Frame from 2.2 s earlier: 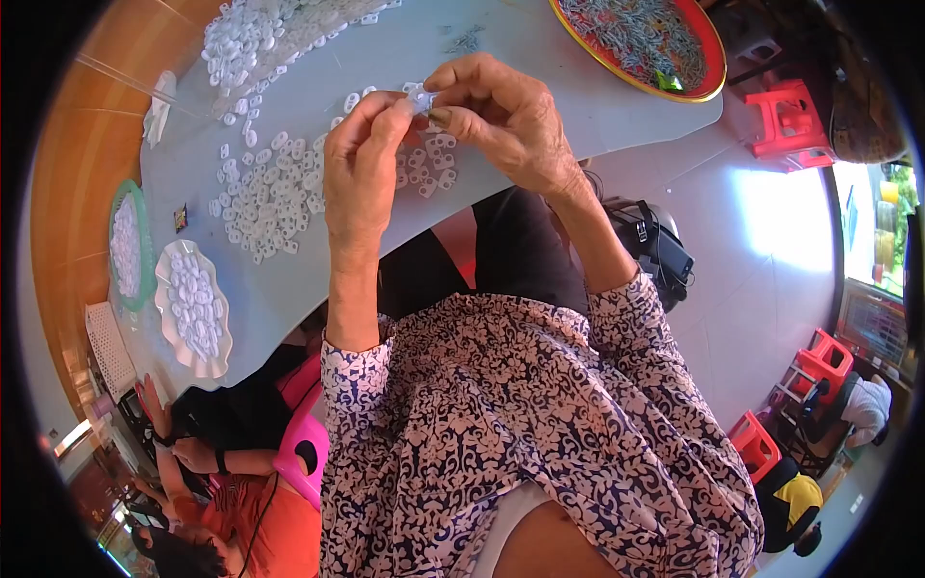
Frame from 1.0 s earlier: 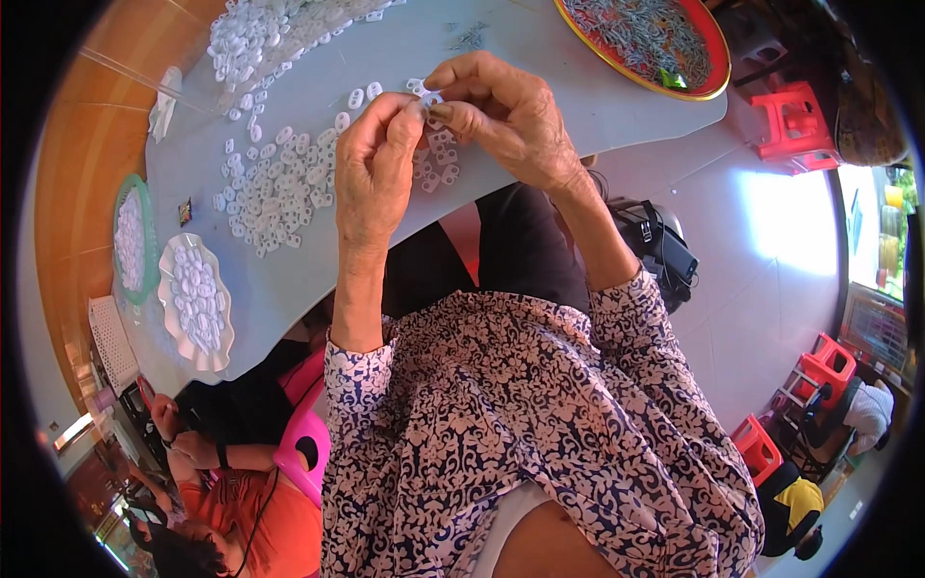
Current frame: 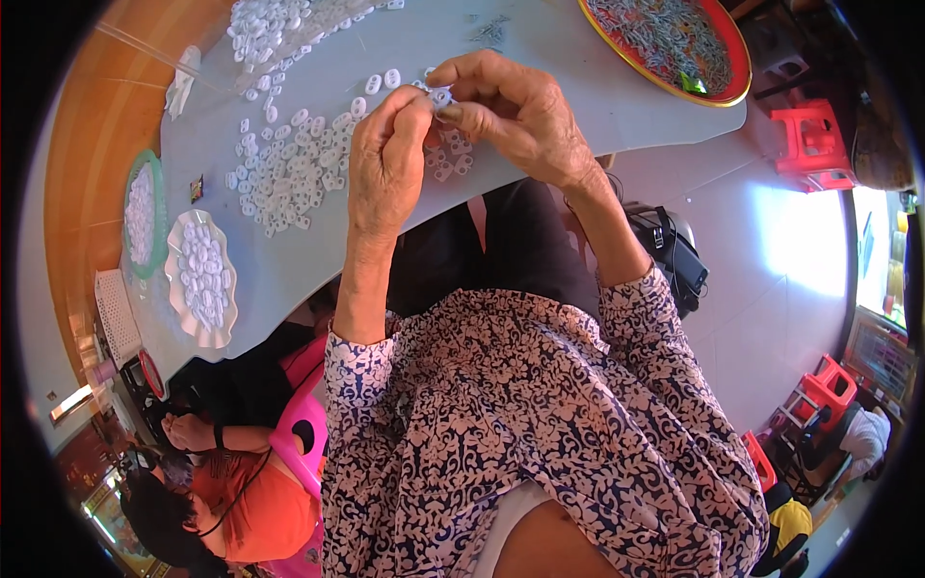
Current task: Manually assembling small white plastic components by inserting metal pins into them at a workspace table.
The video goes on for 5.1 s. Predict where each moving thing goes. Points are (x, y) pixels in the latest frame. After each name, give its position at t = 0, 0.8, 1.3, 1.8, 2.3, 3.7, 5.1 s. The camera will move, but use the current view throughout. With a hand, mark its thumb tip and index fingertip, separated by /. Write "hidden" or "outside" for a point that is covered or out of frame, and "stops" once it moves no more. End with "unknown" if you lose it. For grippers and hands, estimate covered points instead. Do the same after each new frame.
white oval plastic shell: (438, 97) (439, 108) (420, 100) (420, 101) (425, 99) (438, 97) (446, 118)
small white plastic insert: (447, 98) (449, 109) (444, 111) (447, 111) (448, 109) (450, 106) (456, 117)
left hand: (420, 96)/(432, 118) (425, 106)/(432, 127) (399, 105)/(413, 115) (403, 107)/(420, 126) (412, 102)/(423, 126) (418, 99)/(436, 120) (424, 104)/(429, 129)
right hand: (451, 112)/(438, 83) (440, 129)/(435, 99) (452, 117)/(433, 85) (455, 112)/(439, 85) (465, 111)/(448, 79) (463, 114)/(449, 83) (444, 142)/(442, 103)

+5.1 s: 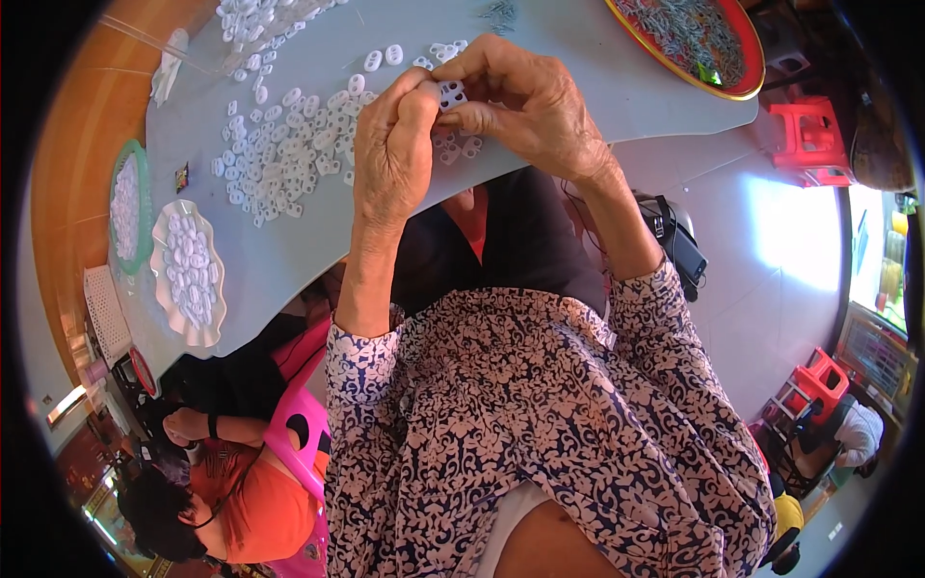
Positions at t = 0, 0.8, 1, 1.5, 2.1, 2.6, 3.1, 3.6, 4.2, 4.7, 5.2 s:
left hand: (425, 79)/(429, 107) (434, 90)/(451, 114) (429, 90)/(447, 117) (441, 93)/(439, 115) (407, 97)/(421, 110) (415, 99)/(431, 116) (426, 103)/(454, 126) (451, 129)/(474, 148) (461, 144)/(479, 160) (400, 88)/(431, 117) (421, 94)/(448, 107)
right hand: (445, 120)/(444, 79) (453, 116)/(457, 94) (457, 100)/(448, 88) (461, 93)/(448, 79) outside (377, 12)/(371, 8) (285, 66)/(262, 71) (339, 53)/(333, 48) (382, 67)/(384, 57) (439, 94)/(429, 83) (443, 85)/(444, 80)

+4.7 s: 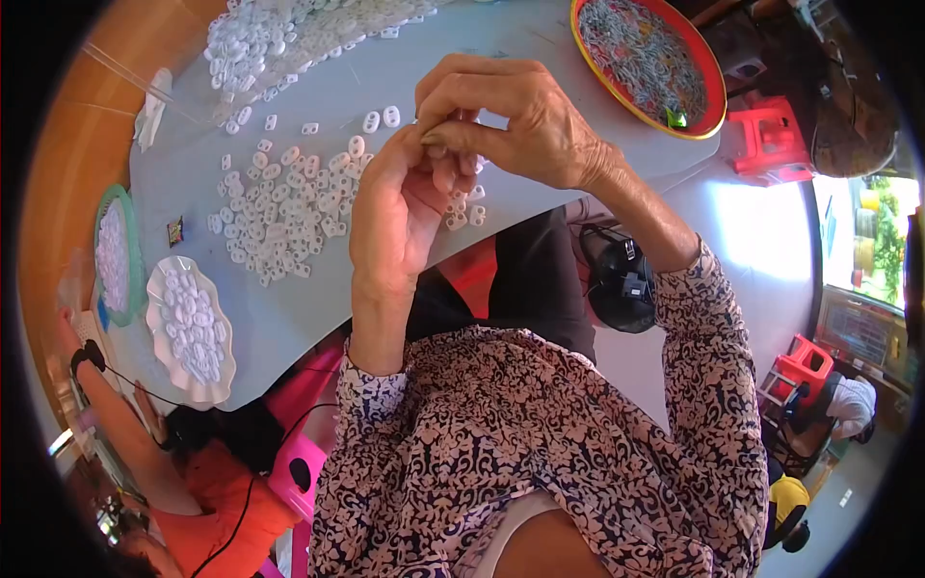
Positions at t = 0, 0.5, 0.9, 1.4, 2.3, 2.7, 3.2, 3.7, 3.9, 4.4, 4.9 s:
small white plastic insert: hidden (426, 123) (417, 137) (415, 145) (426, 162) (426, 161) (426, 162) (418, 152) (416, 134) (422, 133) (424, 134)
left hand: (405, 126)/(438, 154) (427, 131)/(448, 143) (418, 139)/(430, 148) (407, 142)/(421, 152) (420, 165)/(433, 169) (422, 165)/(430, 168) (424, 165)/(432, 171) (413, 156)/(426, 160) (412, 138)/(423, 143) (418, 135)/(428, 141) (420, 137)/(427, 143)
right hand: (445, 131)/(437, 121) (444, 122)/(442, 117) (436, 132)/(431, 133) (426, 112)/(429, 109) (477, 42)/(474, 46) (477, 49)/(478, 52) (475, 49)/(474, 48) (453, 76)/(441, 62) (436, 109)/(426, 106) (439, 115)/(421, 85) (437, 117)/(421, 90)

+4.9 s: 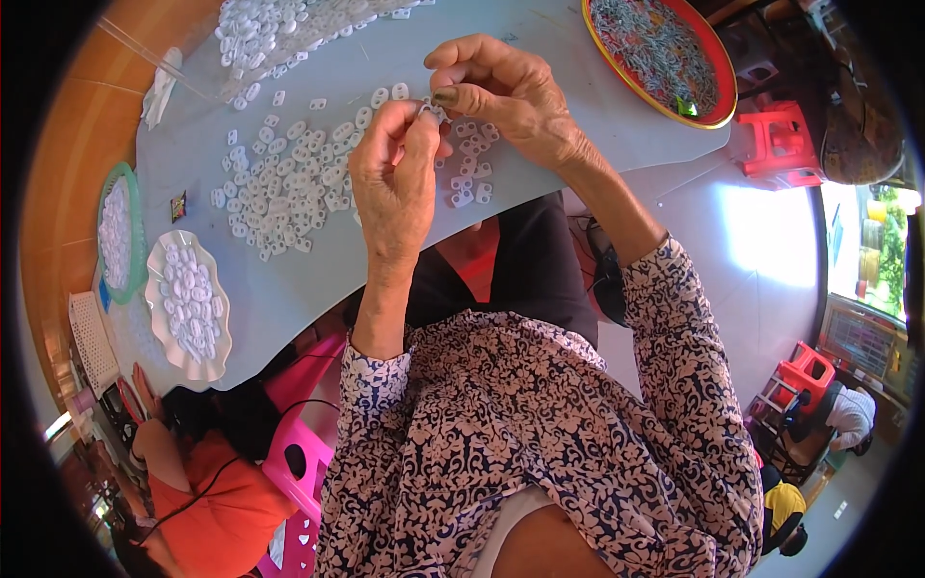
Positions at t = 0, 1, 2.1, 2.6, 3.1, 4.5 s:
left hand: (428, 114)/(435, 120) (431, 113)/(442, 119) (434, 123)/(440, 133) (436, 121)/(444, 127) (437, 115)/(445, 122) (406, 106)/(418, 99)
right hand: (446, 95)/(431, 68) (446, 94)/(434, 78) (439, 100)/(443, 110) (439, 98)/(441, 105) (439, 99)/(446, 103) (453, 95)/(437, 88)

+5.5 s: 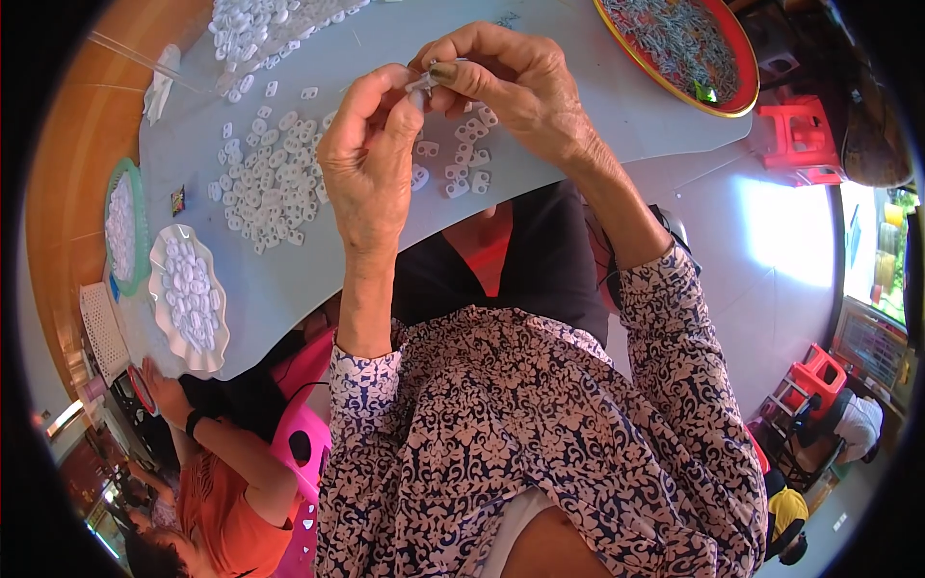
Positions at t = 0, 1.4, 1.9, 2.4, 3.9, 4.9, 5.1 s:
small white plastic insert: (429, 77) (420, 90) (418, 91) (424, 87) (427, 97) stops
white oval plastic shell: (418, 87) (404, 73) (407, 78) (417, 80) (418, 98) stops
left hand: (413, 94)/(411, 75) (396, 80)/(410, 96) (394, 82)/(405, 105) (407, 90)/(412, 106) (404, 93)/(413, 120) stops
right hand: (442, 67)/(429, 69) (440, 86)/(427, 62) (438, 92)/(426, 63) (438, 94)/(422, 67) (422, 114)/(418, 87) stops

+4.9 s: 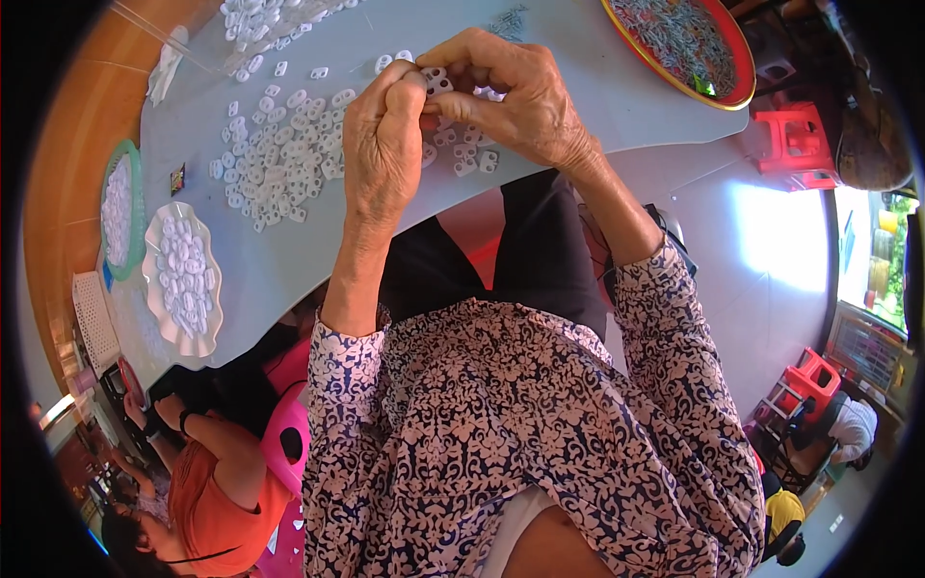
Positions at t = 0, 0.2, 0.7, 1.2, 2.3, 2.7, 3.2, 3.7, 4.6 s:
small white plastic insert: (441, 82) (439, 81) (449, 84) (433, 68) (428, 74) (425, 72) (428, 71) (429, 65) (437, 47)
white oval plastic shell: (431, 79) (430, 78) (441, 82) (418, 60) (418, 60) (416, 58) (407, 47) (415, 46) hidden
left hand: (412, 73)/(419, 102) (412, 73)/(416, 105) (420, 80)/(420, 110) (402, 64)/(413, 91) (402, 62)/(415, 88) (399, 59)/(408, 94) (398, 58)/(408, 56) (413, 60)/(415, 47) (422, 84)/(433, 88)
right hand: (430, 106)/(428, 67) (430, 102)/(432, 71) (440, 102)/(443, 76) (432, 86)/(441, 78) (435, 73)/(434, 77) (436, 65)/(432, 71) (438, 71)/(431, 75) (444, 65)/(431, 73) (448, 51)/(441, 58)

